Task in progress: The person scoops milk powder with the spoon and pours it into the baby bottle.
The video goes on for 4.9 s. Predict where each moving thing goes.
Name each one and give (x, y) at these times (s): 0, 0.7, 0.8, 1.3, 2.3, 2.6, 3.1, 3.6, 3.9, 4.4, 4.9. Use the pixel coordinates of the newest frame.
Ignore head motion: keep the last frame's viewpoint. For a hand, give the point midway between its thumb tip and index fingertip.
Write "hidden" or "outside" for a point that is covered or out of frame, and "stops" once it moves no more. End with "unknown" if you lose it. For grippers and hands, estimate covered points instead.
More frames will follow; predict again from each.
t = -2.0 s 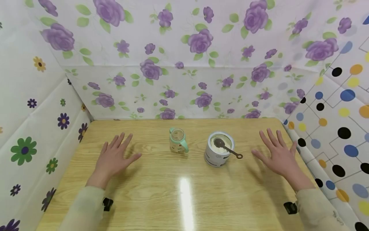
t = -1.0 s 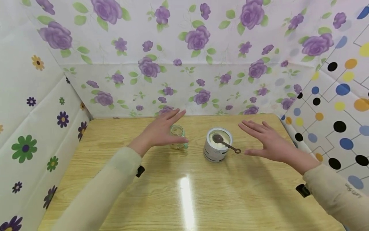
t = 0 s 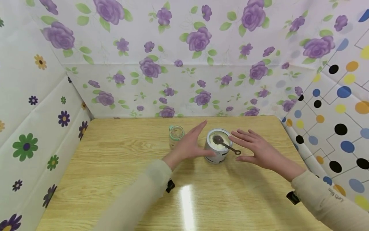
brown measuring spoon: (225, 145) (225, 145) (225, 145) (225, 144) (228, 138) (230, 137) (232, 137) (230, 136) (228, 135) stops
left hand: (209, 136) (210, 141) (211, 141) (213, 142) stops
right hand: (230, 148) (230, 148) (229, 148) (228, 148) (231, 137) (231, 138) (236, 137) (234, 135) (231, 134) stops

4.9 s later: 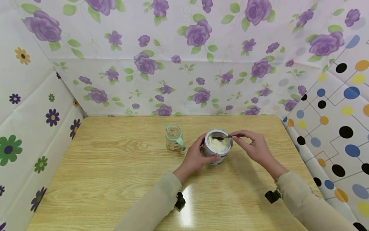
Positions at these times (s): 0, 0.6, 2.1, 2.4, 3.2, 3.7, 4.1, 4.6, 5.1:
brown measuring spoon: (227, 137) (227, 142) (232, 143) (232, 142) (233, 139) (233, 141) stops
right hand: (228, 136) (227, 140) (234, 141) stops

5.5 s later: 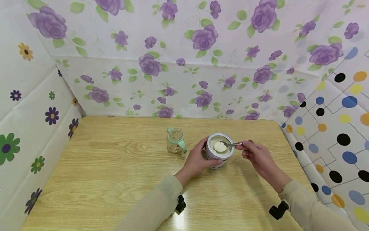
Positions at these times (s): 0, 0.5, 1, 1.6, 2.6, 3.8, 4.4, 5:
left hand: (214, 147) (213, 147) (214, 147) (214, 147) (213, 145) (176, 131) (172, 133) (175, 135)

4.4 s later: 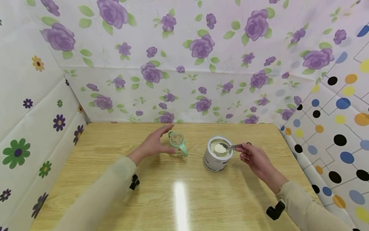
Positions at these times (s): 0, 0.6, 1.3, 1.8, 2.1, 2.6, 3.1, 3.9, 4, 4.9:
brown measuring spoon: (232, 146) (232, 146) (232, 146) (233, 146) (233, 146) (234, 145) (233, 145) (233, 142) (233, 139) (205, 123)
left hand: (174, 137) (176, 139) (175, 140) (177, 141) stops
right hand: (237, 143) (237, 144) (237, 144) (238, 143) (238, 143) (238, 142) (238, 143) (238, 139) (238, 136) (211, 120)

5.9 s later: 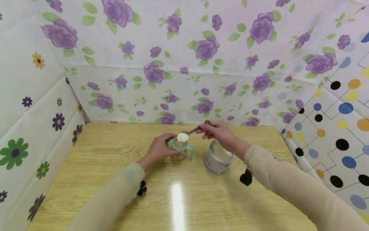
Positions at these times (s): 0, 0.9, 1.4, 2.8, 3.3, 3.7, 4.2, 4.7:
brown measuring spoon: (193, 131) (189, 139) (190, 141) (208, 129) (219, 131) (224, 133) (233, 137) (238, 141)
left hand: (179, 145) (179, 144) (179, 145) (179, 144) (177, 144) (176, 143) (182, 138) (210, 147)
right hand: (197, 127) (188, 140) (189, 142) (214, 126) (225, 129) (231, 131) (239, 135) (243, 138)

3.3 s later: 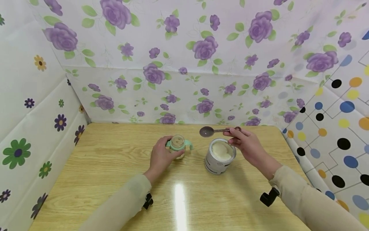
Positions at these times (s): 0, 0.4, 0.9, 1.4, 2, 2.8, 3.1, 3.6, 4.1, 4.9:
brown measuring spoon: (219, 131) (223, 132) (232, 136) (238, 141) (235, 146) (235, 154) (235, 154) (235, 149) stops
left hand: (177, 144) (176, 143) (182, 138) (209, 147) (216, 151) stops
right hand: (225, 129) (230, 131) (238, 134) (243, 138) (237, 144) (235, 151) (236, 150) (239, 147) stops

